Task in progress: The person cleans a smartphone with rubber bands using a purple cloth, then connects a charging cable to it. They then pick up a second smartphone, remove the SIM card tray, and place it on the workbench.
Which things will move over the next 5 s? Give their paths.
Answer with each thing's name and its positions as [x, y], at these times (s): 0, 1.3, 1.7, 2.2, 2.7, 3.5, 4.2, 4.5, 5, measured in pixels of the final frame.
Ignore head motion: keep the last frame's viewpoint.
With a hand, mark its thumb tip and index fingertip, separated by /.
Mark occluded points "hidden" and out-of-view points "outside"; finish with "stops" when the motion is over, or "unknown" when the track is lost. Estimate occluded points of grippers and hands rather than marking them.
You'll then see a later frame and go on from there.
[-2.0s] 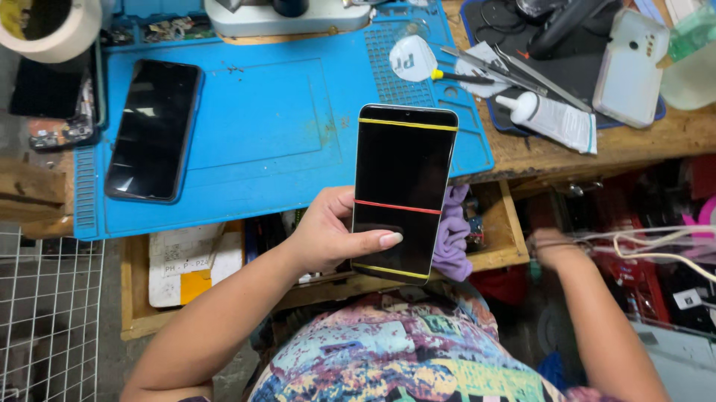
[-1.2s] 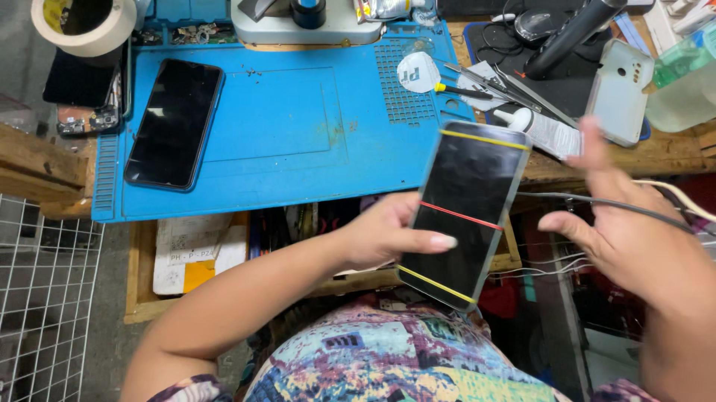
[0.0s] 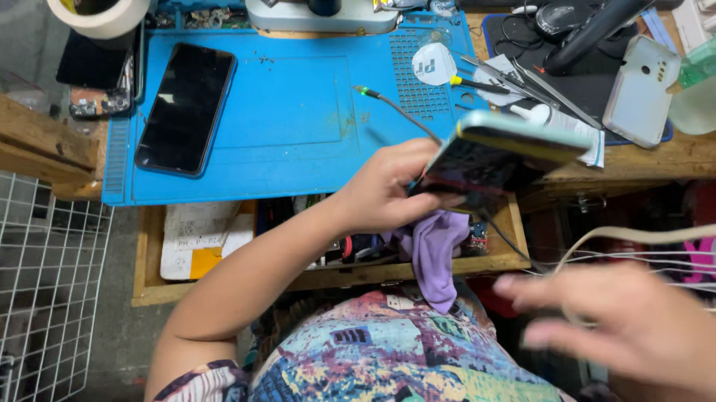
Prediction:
smartphone with yellow and red rubber bands: [498, 162] [295, 71] [286, 68] [292, 64] [308, 68] [333, 85] [334, 78] stops
dark charging cable with green-lit plug: [498, 232] [480, 212] [478, 212] [480, 213] [509, 222] [529, 233] [520, 228] stops
left hand: [446, 202]/[462, 177] [310, 92]/[310, 73] [314, 95]/[310, 77] [329, 105]/[325, 87] [341, 112]/[336, 95] [355, 122]/[352, 104] stops
right hand: [527, 327]/[506, 275] [369, 155]/[373, 143] [368, 152]/[371, 141] [368, 156]/[374, 147] [371, 161]/[386, 145] [374, 170]/[386, 164] stops

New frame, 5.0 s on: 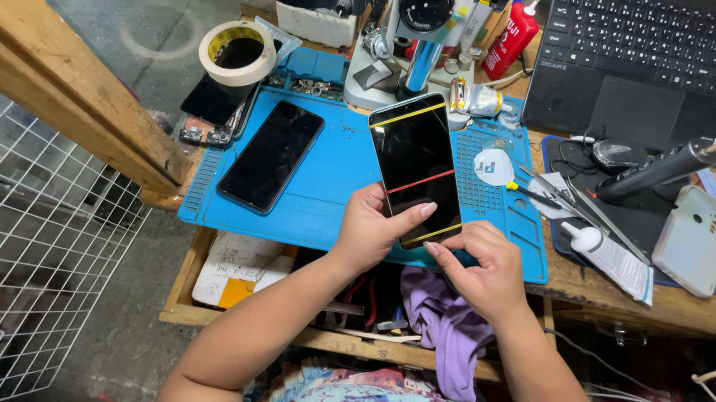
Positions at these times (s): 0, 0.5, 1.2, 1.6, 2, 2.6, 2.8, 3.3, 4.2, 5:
smartphone with yellow and red rubber bands: [416, 171] [418, 174] [432, 191] [444, 188] [439, 190] [443, 199] [445, 197] [450, 198] stops
dark charging cable with green-lit plug: [562, 337] [577, 344] [466, 326] [472, 318] [469, 320] stops
left hand: [427, 210]/[428, 195] [428, 210]/[429, 195] [440, 219]/[418, 155] [434, 214]/[411, 165] [417, 205]/[403, 162] [414, 207]/[414, 166] [414, 206]/[414, 166] [415, 204]/[418, 173] [417, 203]/[417, 192] [417, 199]/[412, 199]
right hand: [429, 250]/[443, 250] [432, 251]/[446, 251] [445, 245]/[460, 193] [450, 250]/[467, 193] [442, 260]/[475, 189] [441, 261]/[474, 189] [466, 230]/[477, 203] [468, 226]/[480, 217] [459, 237]/[467, 198] [458, 234]/[467, 195]

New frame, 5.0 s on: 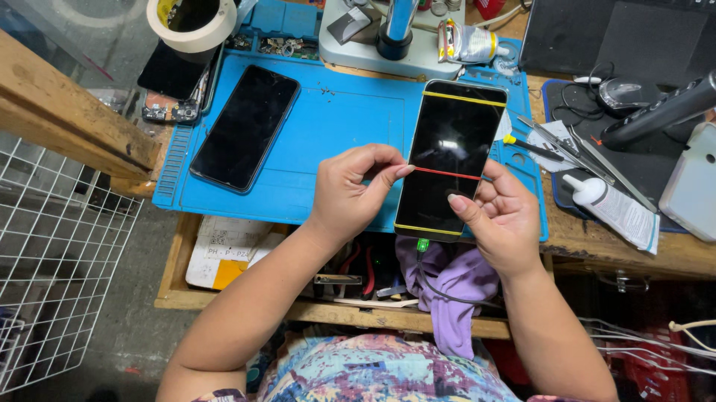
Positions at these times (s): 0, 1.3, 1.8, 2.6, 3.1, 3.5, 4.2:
smartphone with yellow and red rubber bands: [450, 162] [433, 170] [433, 178] [430, 112] [422, 120] stops
dark charging cable with green-lit plug: [459, 299] [459, 299] [459, 299] [514, 192] [577, 251] stops
blue smartphone with black screen: [245, 128] [245, 128] [245, 128] [248, 122] [262, 126] [353, 156] [388, 181]
left hand: [406, 166]/[401, 167] [410, 167]/[394, 121] [408, 169]/[396, 119] [276, 143]/[228, 106] [283, 160]/[222, 94] [335, 193]/[330, 112] [362, 167]/[406, 154]
right hand: [455, 201]/[464, 156] [462, 190]/[463, 151] [457, 198]/[459, 153] [459, 107]/[449, 80] [437, 139]/[441, 93] [428, 157]/[431, 93] [561, 144]/[563, 129]

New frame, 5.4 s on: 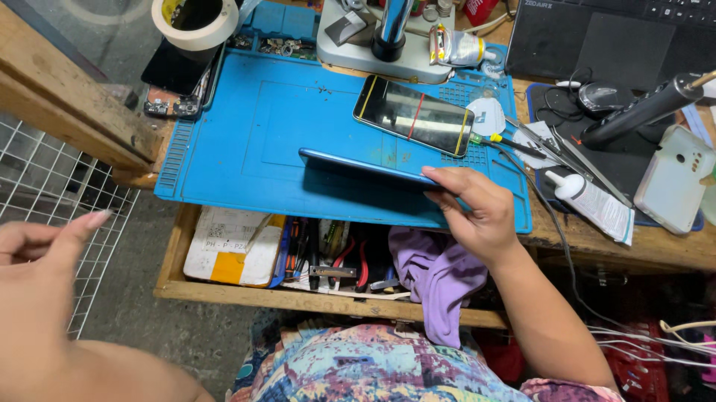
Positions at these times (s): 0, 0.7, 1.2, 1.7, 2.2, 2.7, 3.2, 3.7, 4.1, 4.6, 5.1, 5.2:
blue smartphone with black screen: [376, 176] [385, 173] [384, 166] [385, 170] [383, 168] [380, 168] [378, 167] [379, 166] [385, 172] [383, 169] [374, 158] [368, 147]
small SIM ejector pin: hidden hidden hidden hidden hidden [430, 156] [428, 156] [426, 157] [457, 113] hidden hidden hidden
left hand: [72, 233]/[58, 242] [374, 179]/[365, 135] [365, 168]/[356, 150] [365, 174]/[356, 157] [364, 172]/[353, 155] [364, 173]/[353, 156] [364, 173]/[353, 156] [364, 172]/[353, 155] [365, 175]/[355, 158] [365, 173]/[352, 158] [346, 164]/[301, 83] [332, 161]/[288, 75]
right hand: [438, 194]/[429, 169] [438, 193]/[434, 171] [501, 30]/[498, 19] [472, 23]/[472, 15] [475, 66]/[477, 63] [438, 159]/[442, 153] [435, 160]/[438, 156] [437, 165]/[431, 159] [458, 123]/[462, 110] [455, 174]/[454, 162] [425, 168]/[424, 147] [424, 162]/[423, 140]

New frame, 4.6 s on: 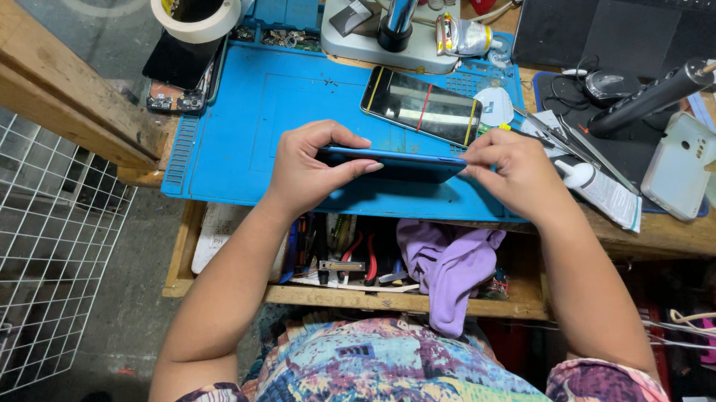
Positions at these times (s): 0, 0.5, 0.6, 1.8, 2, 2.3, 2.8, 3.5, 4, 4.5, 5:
blue smartphone with black screen: [393, 163] [387, 152] [381, 141] [398, 192] [395, 194] [391, 195] [389, 196] [389, 197] [393, 196] stops
SIM card tray: hidden hidden hidden hidden hidden hidden hidden hidden [356, 141] [355, 139] [301, 115]
left hand: [373, 167]/[360, 152] [356, 158]/[308, 74] [343, 156]/[295, 66] [360, 134]/[360, 155] [364, 138]/[357, 155] [360, 135]/[351, 149] [357, 138]/[346, 151] [352, 123]/[346, 151] [351, 120]/[346, 151] [350, 117]/[349, 157] [298, 98]/[294, 135]
right hand: [463, 167]/[463, 155] [436, 162]/[435, 140] [435, 156]/[435, 133] [425, 134]/[405, 120] [423, 135]/[404, 121] [419, 138]/[401, 125] [418, 136]/[398, 125] [417, 136]/[395, 127] [420, 135]/[398, 126] [421, 133]/[398, 125] [426, 131]/[405, 118]

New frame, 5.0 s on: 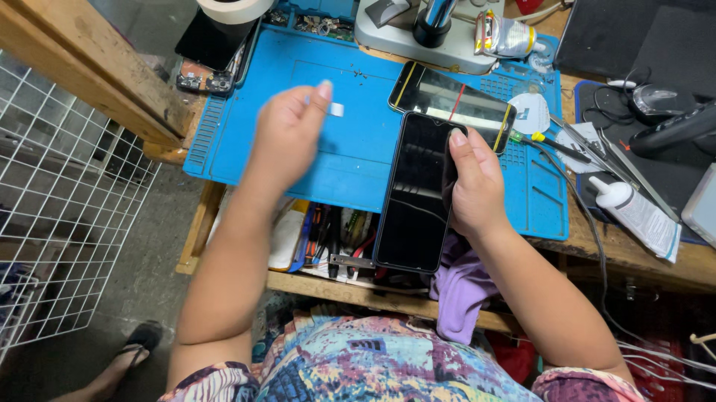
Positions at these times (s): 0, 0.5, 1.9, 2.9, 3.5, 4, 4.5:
blue smartphone with black screen: [418, 193] [418, 193] [434, 169] [442, 186] [442, 193] [429, 191] [427, 186]
SIM card tray: [330, 107] [276, 106] [268, 106] stops
left hand: [328, 90]/[320, 127] [279, 90]/[257, 107] [433, 135]/[452, 141] [450, 151]/[463, 168] [456, 159]/[469, 172] [453, 159]/[470, 171] [449, 152]/[462, 178]
right hand: [456, 133]/[435, 118] [456, 135]/[434, 117] [387, 257]/[414, 224] [375, 256]/[406, 244] [373, 258]/[415, 229] [429, 192]/[457, 167] [444, 180]/[470, 128]

